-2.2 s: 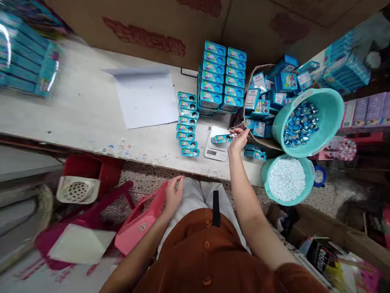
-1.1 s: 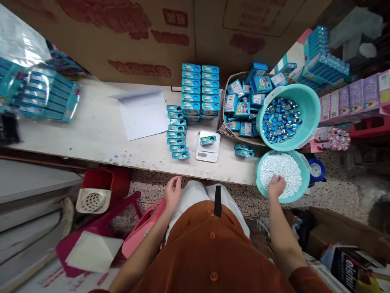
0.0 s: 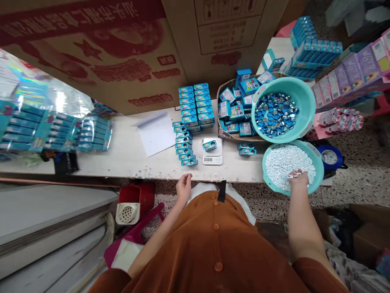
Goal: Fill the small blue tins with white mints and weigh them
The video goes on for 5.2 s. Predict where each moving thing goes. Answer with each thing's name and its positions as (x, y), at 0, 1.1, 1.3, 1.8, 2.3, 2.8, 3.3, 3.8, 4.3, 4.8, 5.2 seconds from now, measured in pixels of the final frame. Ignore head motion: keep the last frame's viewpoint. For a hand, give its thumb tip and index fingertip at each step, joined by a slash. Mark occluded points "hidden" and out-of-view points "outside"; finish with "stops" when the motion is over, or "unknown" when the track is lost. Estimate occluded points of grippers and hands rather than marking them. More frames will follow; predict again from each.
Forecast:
left hand: (190, 176)/(191, 176) (174, 171)/(176, 170) (175, 171)/(178, 171) (173, 168)/(177, 168) (171, 166)/(175, 166) (170, 166)/(174, 166) (170, 166)/(174, 166) (170, 166)/(174, 166) (170, 167)/(174, 166) (208, 153)/(207, 142) (205, 152)/(205, 146)
right hand: (305, 169)/(299, 170) (284, 168)/(288, 168) (269, 166)/(273, 164) (222, 149)/(221, 146) (214, 143)/(213, 142) (216, 144)/(213, 141) (215, 144)/(213, 142) (215, 143)/(213, 142) (215, 143)/(214, 143) (226, 171)/(228, 171) (230, 176)/(231, 176)

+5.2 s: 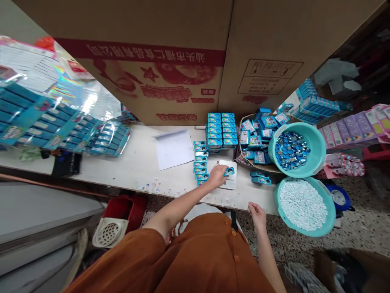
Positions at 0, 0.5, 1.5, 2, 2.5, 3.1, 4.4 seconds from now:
small blue tin: (229, 172) (179, 169) (188, 174) (188, 174) (184, 169) (190, 147) (187, 147)
white paper sheet: (174, 149) (174, 149) (158, 148) (147, 146) stops
left hand: (227, 176)/(228, 170) (179, 171)/(179, 166) (173, 156)/(170, 150) (165, 150)/(158, 144) (181, 170)/(183, 164) (188, 151)/(191, 144) (260, 190)/(262, 190)
right hand: (250, 204)/(249, 204) (245, 200)/(244, 200) (244, 210)/(244, 213) (243, 208)/(244, 210) (243, 209)/(243, 211) (243, 217)/(241, 217) (305, 223)/(301, 220)

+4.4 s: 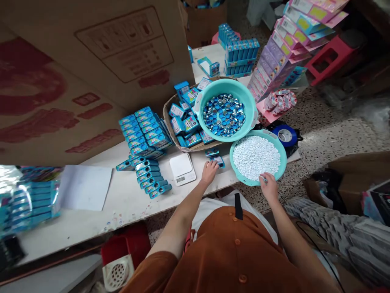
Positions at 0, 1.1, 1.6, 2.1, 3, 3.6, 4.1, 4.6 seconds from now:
small blue tin: (218, 161) (174, 164) stops
handful of white mints: hidden hidden hidden hidden hidden hidden (240, 162) (188, 159)
left hand: (215, 168)/(219, 166) (178, 176)/(165, 166) (191, 206)/(182, 199) (191, 204)/(186, 198) (189, 208)/(189, 203) unknown
right hand: (260, 177)/(259, 175) (259, 177)/(257, 175) (257, 175)/(256, 173) (252, 176)/(252, 172) (244, 173)/(245, 172) unknown

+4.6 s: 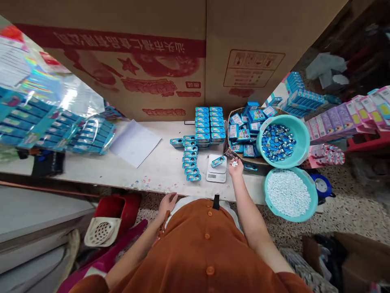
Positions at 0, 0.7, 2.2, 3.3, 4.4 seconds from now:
handful of white mints: (235, 164) (229, 158) (231, 158) hidden hidden
left hand: (177, 195)/(177, 194) (172, 193)/(173, 194) (173, 192)/(175, 192) (173, 192)/(175, 192) (218, 166)/(214, 154)
right hand: (237, 159)/(237, 159) (236, 154)/(231, 157) (238, 156)/(234, 157) (221, 159)/(224, 153) (239, 191)/(237, 190)

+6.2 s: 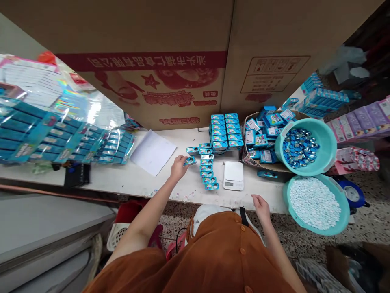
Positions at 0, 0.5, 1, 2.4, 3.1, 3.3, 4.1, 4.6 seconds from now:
small blue tin: (190, 161) (194, 155) stops
small blue tin: (268, 174) (268, 174) (268, 174) (240, 169) (237, 169) (237, 169) (237, 169) (249, 175)
left hand: (188, 164)/(188, 158) (192, 158)/(192, 153) (235, 179)/(236, 173) (240, 173)/(241, 167) (225, 187)/(226, 173) (224, 188)/(225, 174) (230, 179)/(228, 164) (247, 179)/(246, 173)
right hand: (254, 196)/(251, 198) (256, 202)/(254, 205) (275, 210)/(270, 212) (306, 209)/(301, 208) (289, 211)/(285, 210) (285, 209)/(281, 208) (281, 211)/(277, 211) (301, 211)/(295, 210)

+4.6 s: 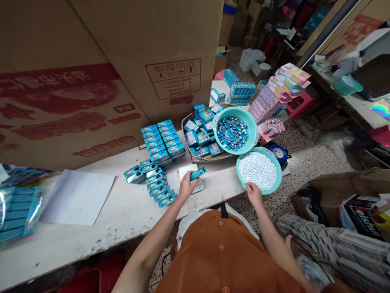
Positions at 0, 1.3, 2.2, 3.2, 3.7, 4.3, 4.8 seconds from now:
small blue tin: (198, 173) (250, 169) (239, 172) (188, 173) stops
left hand: (197, 178)/(195, 173) (249, 173)/(248, 166) (243, 176)/(235, 172) (188, 176)/(186, 170) (177, 180)/(174, 171) (181, 172)/(177, 159) (177, 181)/(171, 173)
right hand: (247, 184)/(245, 185) (268, 180)/(264, 181) (265, 175)/(261, 177) (248, 181)/(248, 183) (244, 182)/(243, 184) (247, 185)/(247, 187) (247, 186)/(246, 188)

